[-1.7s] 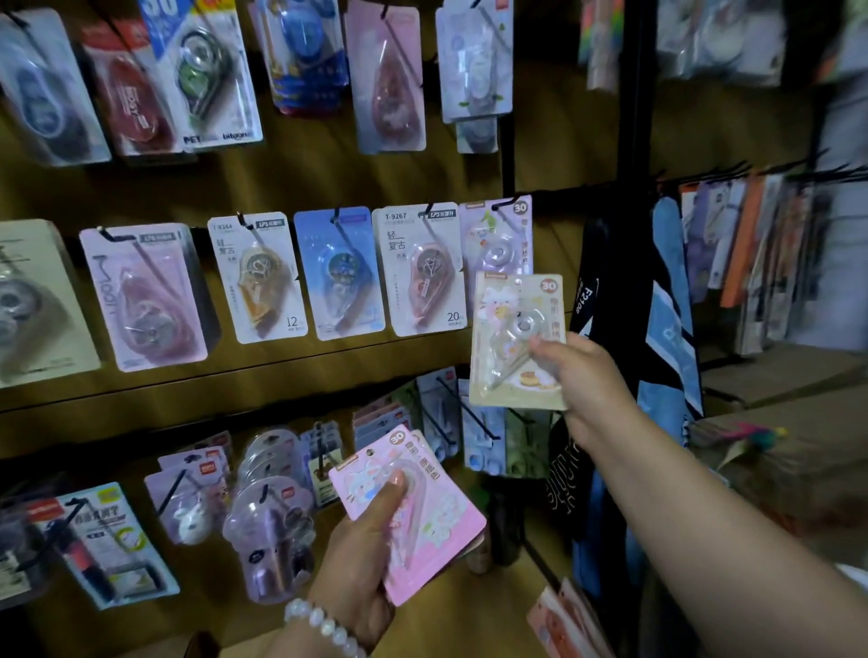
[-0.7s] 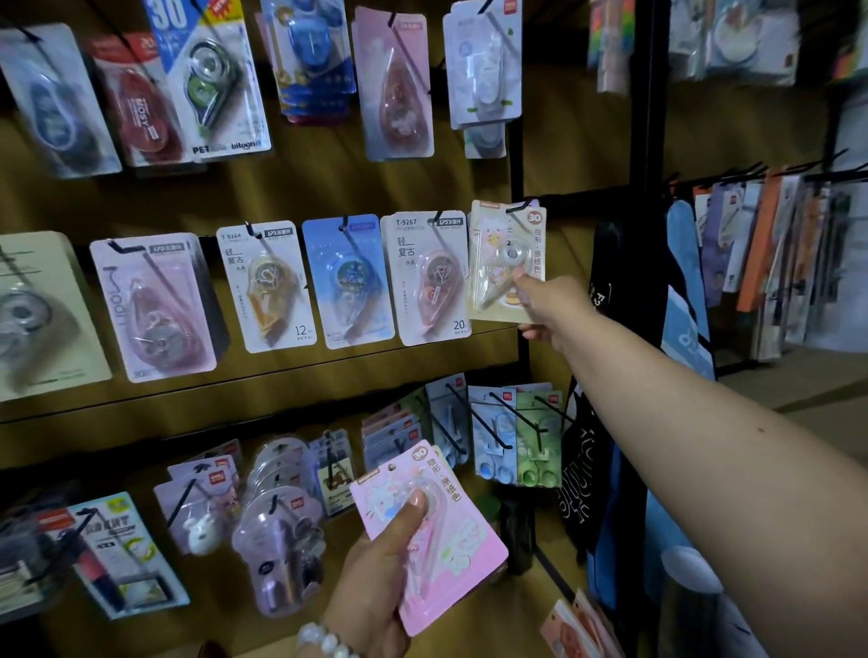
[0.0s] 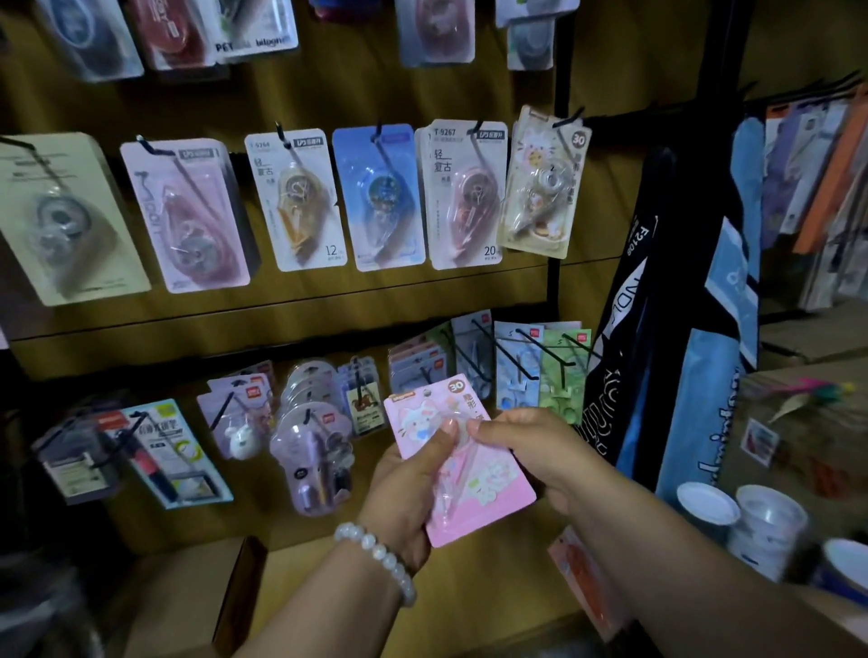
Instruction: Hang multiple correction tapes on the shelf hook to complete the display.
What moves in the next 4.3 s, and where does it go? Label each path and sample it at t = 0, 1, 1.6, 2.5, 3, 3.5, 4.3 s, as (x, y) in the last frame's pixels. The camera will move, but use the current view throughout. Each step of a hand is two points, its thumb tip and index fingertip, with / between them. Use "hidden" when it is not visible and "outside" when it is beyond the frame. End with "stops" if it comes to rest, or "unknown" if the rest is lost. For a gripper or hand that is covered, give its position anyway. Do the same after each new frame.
pink correction tape pack: (457, 457) (587, 164) (566, 180) (553, 183) stops
yellow correction tape pack: hidden (467, 417) (471, 410) (454, 455) (473, 444) (593, 192) (561, 165)
yellow correction tape pack: hidden hidden hidden (394, 432) (413, 443) (447, 457) (450, 457)
left hand: (461, 426)/(468, 429) (446, 423)/(458, 436) (450, 426)/(459, 436) (451, 433)/(459, 439) (450, 436)/(456, 436) (450, 446)/(452, 439) (451, 447)/(455, 440)
right hand: (463, 431)/(480, 443) (615, 160)/(606, 165) (588, 165)/(583, 192) (457, 446)/(484, 457) (476, 432)/(493, 440) (592, 206)/(592, 210) (566, 160)/(572, 184)

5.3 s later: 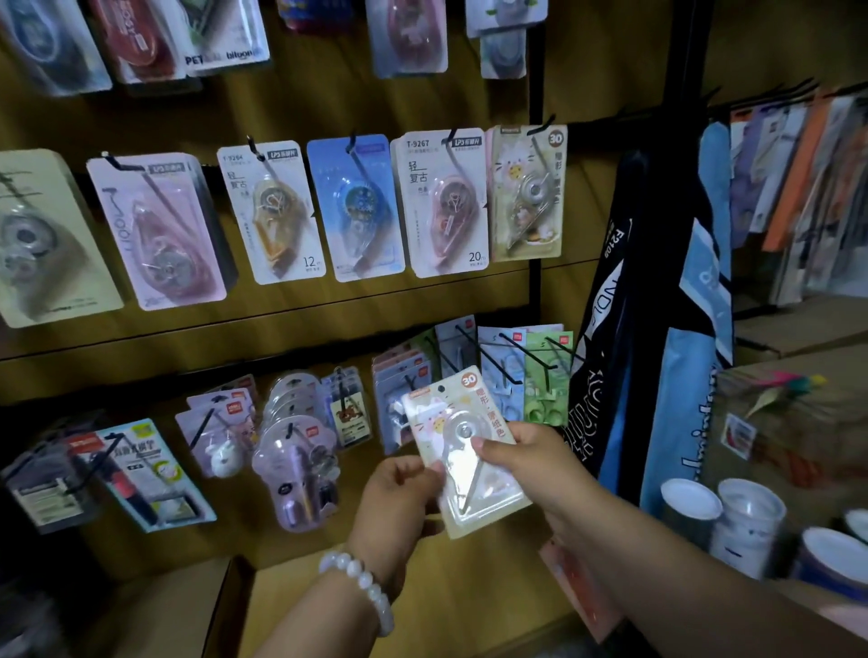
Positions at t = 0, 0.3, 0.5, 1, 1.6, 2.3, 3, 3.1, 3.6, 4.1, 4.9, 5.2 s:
yellow correction tape pack: (465, 452) (533, 314) (564, 199) (548, 181) (540, 189) (530, 218) stops
orange correction tape pack: (578, 589) (578, 589) (578, 589) (578, 589) (578, 589) (578, 589) (564, 554) (565, 553) (562, 547) (563, 553) (565, 546) (573, 542)
orange correction tape pack: hidden hidden hidden hidden hidden (591, 568) (581, 540) (583, 540) (582, 542) (583, 546) hidden hidden
left hand: (437, 466)/(435, 469) (433, 488)/(421, 489) (440, 487)/(430, 490) (442, 483)/(432, 485) (440, 485)/(430, 488) (441, 517)/(433, 520) (481, 589)/(474, 589) (487, 595)/(479, 595) (504, 607)/(499, 609) (506, 612)/(501, 615) stops
right hand: (471, 442)/(467, 444) (544, 303)/(537, 308) (573, 190)/(567, 199) (556, 170)/(550, 180) (546, 179)/(550, 191) (539, 314)/(546, 339) (565, 540)/(589, 546) (569, 545)/(598, 556) (572, 564)/(604, 563) (593, 588)/(610, 574) (604, 571)/(610, 574) (606, 565)/(616, 571)

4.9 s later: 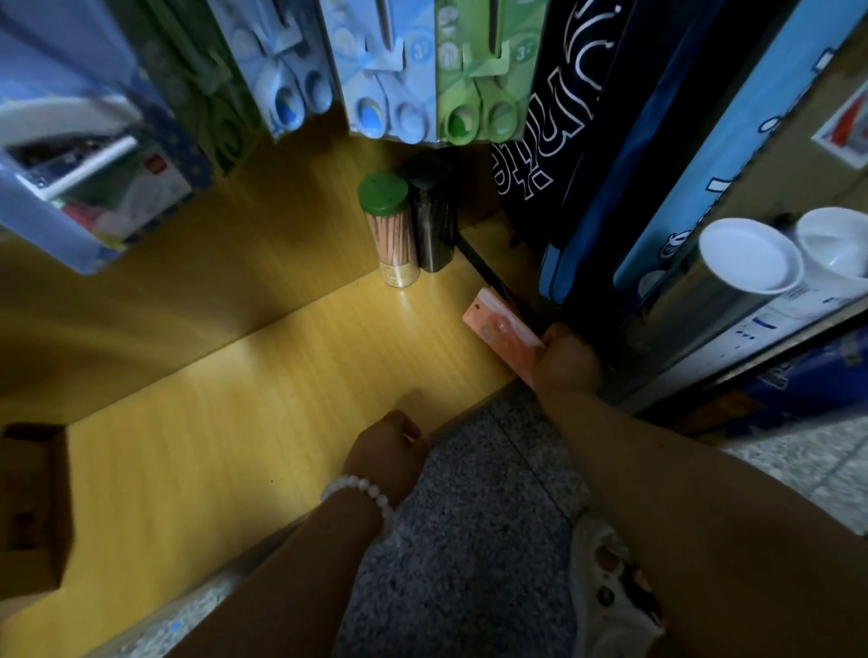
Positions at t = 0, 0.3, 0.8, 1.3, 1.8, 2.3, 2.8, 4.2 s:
orange correction tape pack: (506, 336) (518, 331) (524, 336) (476, 355) (404, 422) (435, 613) hidden hidden
orange correction tape pack: hidden hidden hidden (439, 349) (334, 410) (269, 561) hidden hidden
orange correction tape pack: hidden hidden hidden hidden hidden (257, 412) (187, 494) hidden
left hand: (421, 429)/(414, 426) (418, 427)/(414, 428) (416, 433)/(409, 433) (436, 388)/(406, 402) (394, 398)/(408, 402) (388, 435)/(416, 384) (444, 482)/(609, 452) unknown
right hand: (546, 343)/(551, 342) (551, 337)/(560, 340) (543, 345)/(558, 350) (492, 364)/(504, 364) (424, 398)/(430, 390) (401, 394)/(391, 369) (522, 376)/(477, 351) unknown

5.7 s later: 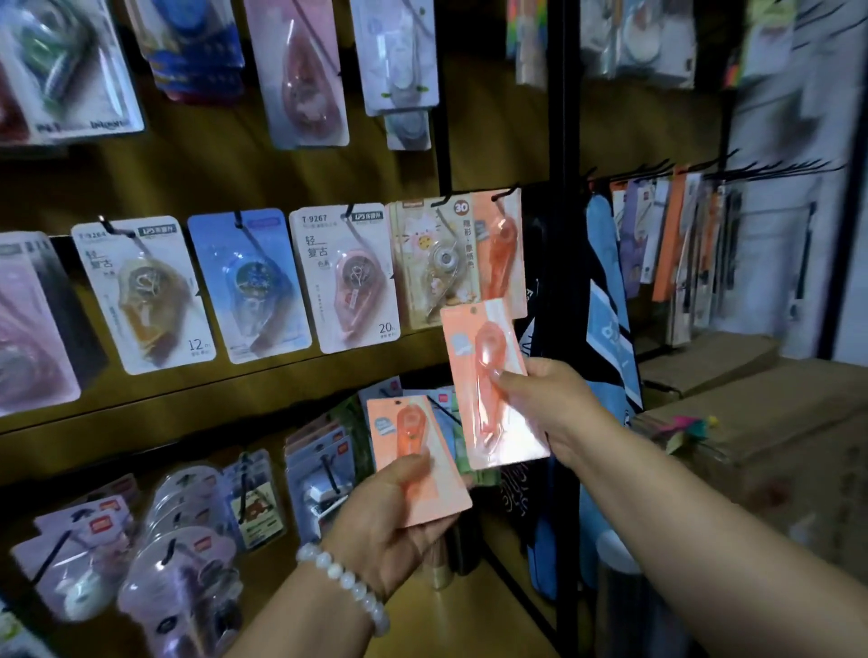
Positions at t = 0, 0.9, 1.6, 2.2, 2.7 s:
orange correction tape pack: (494, 384) (521, 245) (482, 262) (494, 231) (494, 231)
orange correction tape pack: (416, 459) (417, 465) (418, 461) (500, 346) (526, 246)
left hand: (440, 461)/(447, 458) (438, 483)/(442, 469) (419, 462)/(433, 459) (410, 446)/(421, 469) (394, 482)/(396, 502)
right hand: (481, 372)/(485, 389) (526, 231)/(543, 208) (489, 272)/(505, 269) (496, 331)/(513, 308) (528, 228)/(544, 209)

